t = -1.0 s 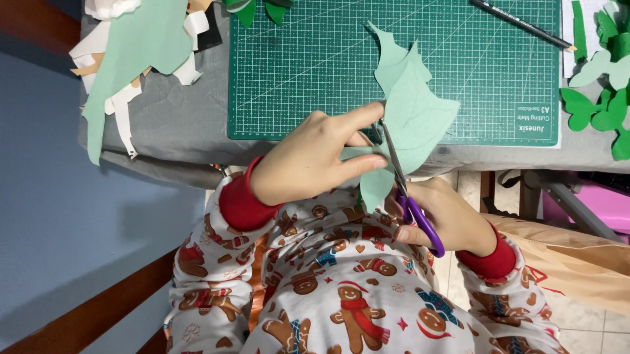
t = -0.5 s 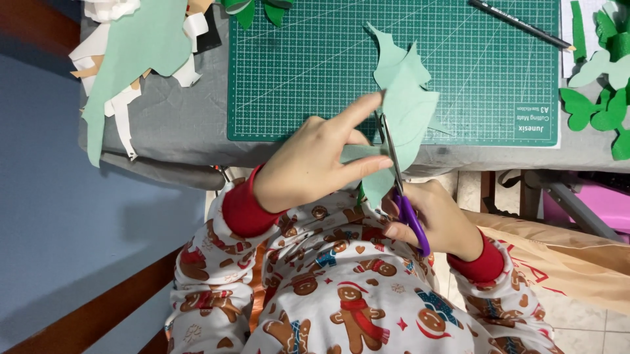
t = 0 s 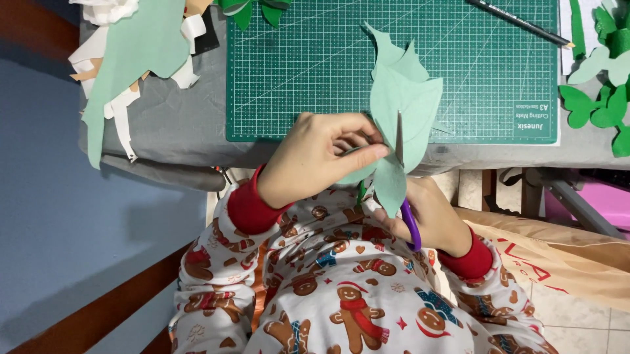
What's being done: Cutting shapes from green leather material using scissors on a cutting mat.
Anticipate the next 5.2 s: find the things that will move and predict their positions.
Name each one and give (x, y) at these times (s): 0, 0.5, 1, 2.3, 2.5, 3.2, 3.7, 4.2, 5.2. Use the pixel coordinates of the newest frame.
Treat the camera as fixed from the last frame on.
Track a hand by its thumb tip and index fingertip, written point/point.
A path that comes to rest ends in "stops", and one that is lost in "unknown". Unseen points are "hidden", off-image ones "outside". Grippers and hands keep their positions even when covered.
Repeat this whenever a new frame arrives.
purple-handled scissors: (401, 165) (403, 160) (404, 162) (413, 154) (413, 155) (416, 154) (413, 155) (413, 158) (412, 167)
light green leather piece with butterfly outline: (399, 133) (397, 129) (400, 128) (412, 131) (411, 133) (410, 135) (408, 135) (404, 138) (393, 145)
left hand: (380, 155)/(380, 145) (387, 155)/(379, 148) (393, 157)/(389, 145) (408, 140)/(395, 152) (405, 141)/(394, 155) (404, 143)/(392, 157) (402, 142)/(388, 157) (406, 135)/(382, 160) (402, 144)/(362, 174)
right hand: (383, 219)/(384, 207) (379, 209)/(379, 203) (378, 207)/(378, 186) (364, 196)/(370, 192) (368, 196)/(371, 194) (370, 192)/(380, 193) (373, 201)/(380, 208) (368, 192)/(375, 194) (378, 201)/(384, 205)

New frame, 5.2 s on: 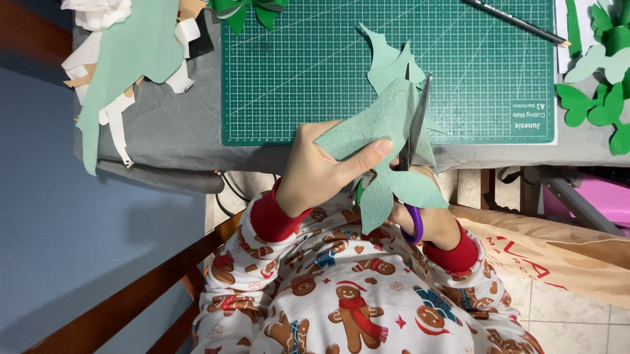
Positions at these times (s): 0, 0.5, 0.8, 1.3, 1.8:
left hand: (395, 139)/(356, 170) (392, 146)/(368, 166) (388, 145)/(361, 170) (391, 139)/(367, 170) (388, 154)/(381, 167)
right hand: (374, 197)/(381, 201) (380, 197)/(385, 202) (378, 199)/(387, 202) (383, 201)/(386, 196) (387, 208)/(395, 206)

